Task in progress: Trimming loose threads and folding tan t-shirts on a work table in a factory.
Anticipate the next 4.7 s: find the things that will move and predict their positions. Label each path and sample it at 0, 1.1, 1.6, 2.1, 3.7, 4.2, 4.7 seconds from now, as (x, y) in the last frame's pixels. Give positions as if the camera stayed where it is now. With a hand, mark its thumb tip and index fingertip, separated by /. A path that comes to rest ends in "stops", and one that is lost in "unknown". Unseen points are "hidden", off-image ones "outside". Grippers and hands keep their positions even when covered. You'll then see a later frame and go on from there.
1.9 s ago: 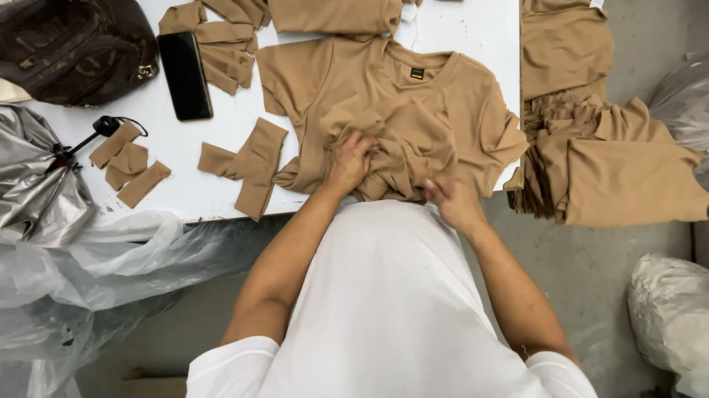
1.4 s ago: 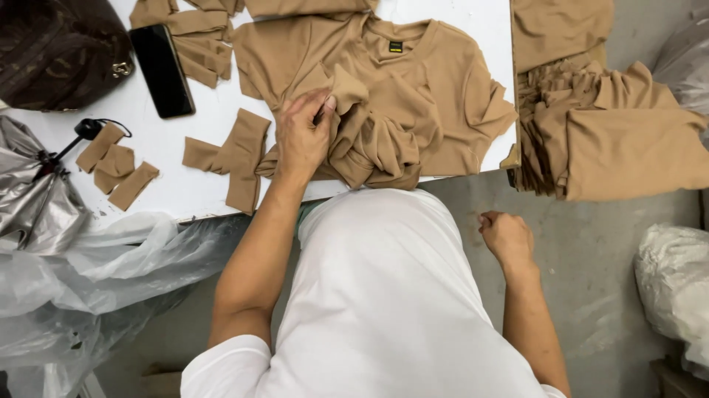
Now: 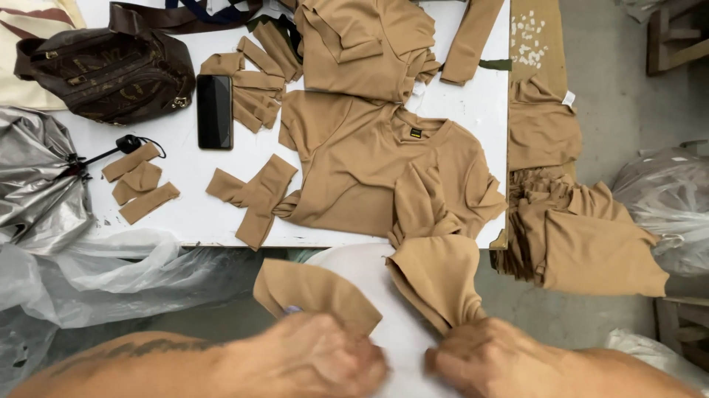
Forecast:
tan t-shirt with white tag: (434, 249) (460, 220) (476, 210) (478, 197) (473, 216) (463, 239) (423, 230)
left hand: (347, 360)/(353, 364) (405, 204)/(405, 199) (386, 180)/(376, 170) (354, 177)/(319, 153) (394, 234)/(386, 192) (341, 189)/(346, 195) (424, 94)/(392, 104)
right hand: (467, 370)/(441, 346) (538, 223)/(529, 212) (647, 193)/(636, 168) unknown

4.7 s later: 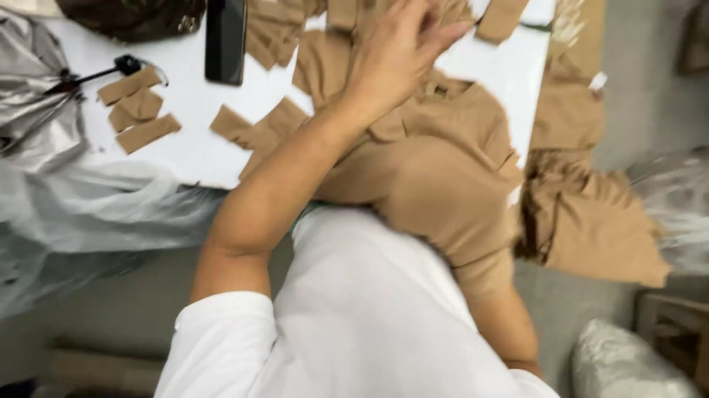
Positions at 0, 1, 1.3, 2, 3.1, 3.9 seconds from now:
tan t-shirt with white tag: (432, 193) (431, 145) (507, 73) (396, 151) (404, 159) (404, 152)
tan fabric sleeve strips: (257, 133) (257, 133) (257, 133) (257, 133) (376, 96) (395, 162)
blue thread snips: hidden (305, 111) (283, 38) hidden hidden hidden
left hand: (465, 26)/(426, 36) (325, 17)/(312, 43) outside (253, 164)/(231, 159) (322, 114)/(314, 101) (355, 151)/(347, 131)
right hand: outside (625, 182)/(602, 218) outside/(695, 103) (465, 211)/(474, 211) (461, 219)/(473, 224) (467, 220)/(474, 224)

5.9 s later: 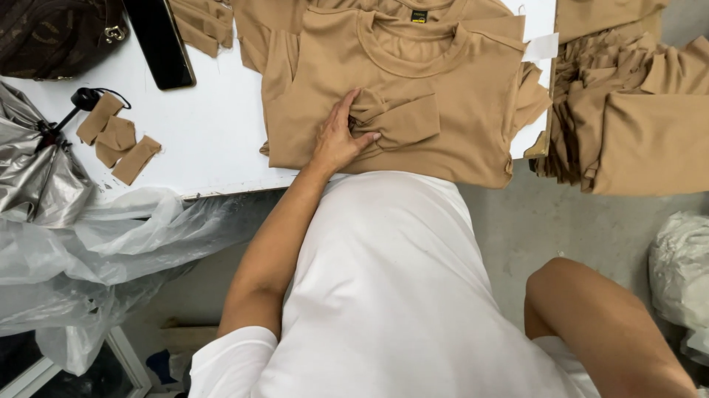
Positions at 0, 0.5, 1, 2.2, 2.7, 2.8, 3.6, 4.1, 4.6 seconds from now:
tan t-shirt with white tag: (393, 99) (393, 99) (397, 90) (379, 95) (374, 94) (377, 93) (381, 81) stops
tan fabric sleeve strips: (397, 119) (395, 114) (396, 118) (396, 114) (392, 118) (392, 118) (403, 112) (413, 114) (441, 125)
left hand: (379, 136)/(357, 87) (367, 116)/(351, 88) (355, 69)/(365, 33) (356, 85)/(353, 73) (356, 82)/(352, 69) (356, 82)/(352, 71) (368, 123)/(352, 103) (369, 132)/(354, 96) (414, 146)/(415, 121)

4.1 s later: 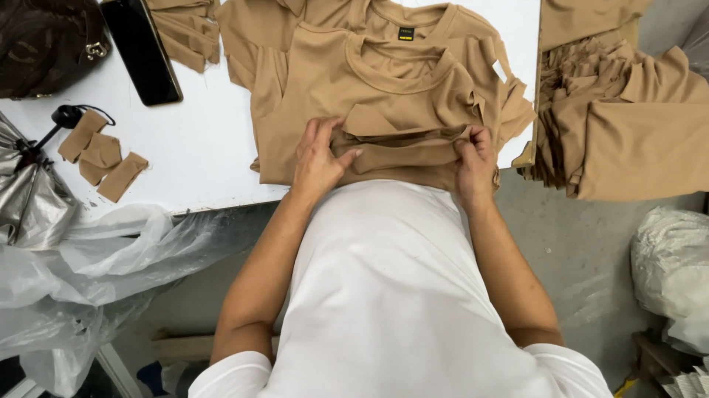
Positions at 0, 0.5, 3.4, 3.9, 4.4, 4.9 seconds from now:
tan t-shirt with white tag: (371, 108) (371, 108) (379, 75) (373, 107) (377, 104) (381, 100)
tan fabric sleeve strips: (401, 135) (428, 148) (154, 219) (154, 219) (159, 180) (210, 185)
left hand: (359, 154)/(343, 120) (403, 170)/(403, 145) (125, 80)/(61, 50) (272, 169)/(258, 161) (202, 161)/(156, 183) (228, 146)/(217, 148)
right hand: (457, 143)/(459, 135) (461, 134)/(467, 125) (642, 73)/(675, 64) (500, 145)/(513, 135) (492, 148)/(509, 137) (493, 164)/(514, 159)

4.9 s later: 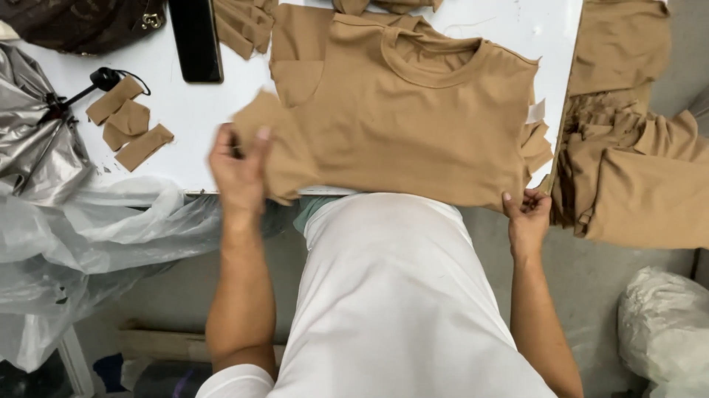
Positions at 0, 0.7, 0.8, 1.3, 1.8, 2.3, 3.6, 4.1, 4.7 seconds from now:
tan t-shirt with white tag: (410, 116) (415, 124) (414, 126) (419, 123) (397, 117) (394, 119) (393, 120) (394, 119) (389, 110)
tan fabric sleeve strips: (279, 146) (400, 109) stops
left hand: (266, 130)/(254, 130) (296, 161)/(279, 165) (294, 162)/(282, 169) (293, 157)/(274, 158) (428, 150)/(412, 144) (425, 154)/(424, 155) (416, 140)/(419, 141) (410, 141)/(410, 140) (411, 140)/(408, 136)
right hand: (508, 194)/(528, 192) (508, 201)/(515, 199) (507, 203)/(513, 197) (514, 201)/(519, 183) (424, 189)/(423, 180) (422, 194)/(435, 191) (453, 163)/(451, 168) (451, 176)/(460, 172) (411, 166)/(428, 117)

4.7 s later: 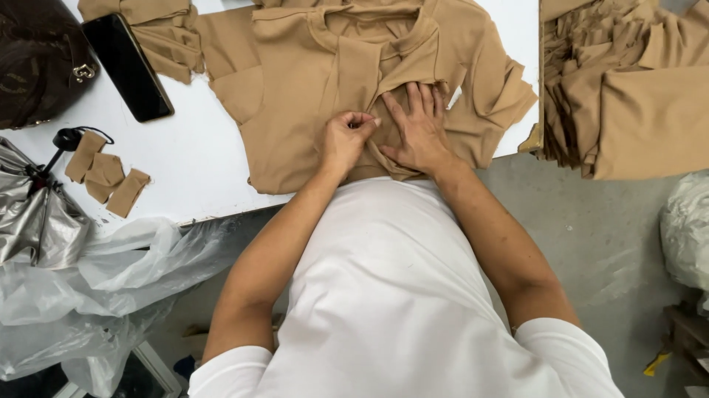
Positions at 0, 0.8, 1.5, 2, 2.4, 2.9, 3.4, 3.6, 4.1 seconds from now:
tan t-shirt with white tag: (343, 97) (342, 98) (344, 97) (343, 97) (344, 95) (354, 109) (360, 106) stops
tan fabric sleeve strips: (354, 80) (354, 80) (354, 80) (354, 80) (354, 80) (354, 80) (354, 80) (354, 80) (351, 114)
left hand: (376, 123)/(372, 119) (360, 121)/(363, 117) (360, 125)/(362, 116) (360, 125)/(362, 117) (357, 120)/(350, 109) (266, 169)/(246, 176) (243, 178)/(235, 170) (264, 176)/(253, 177) (265, 184)/(248, 182)
right hand: (382, 150)/(385, 96) (363, 142)/(369, 70) (363, 145)/(370, 70) (363, 145)/(378, 68) (371, 175)/(381, 128) (481, 164)/(488, 165) (484, 173)/(481, 139) (479, 154)/(465, 142) (479, 146)/(471, 114)

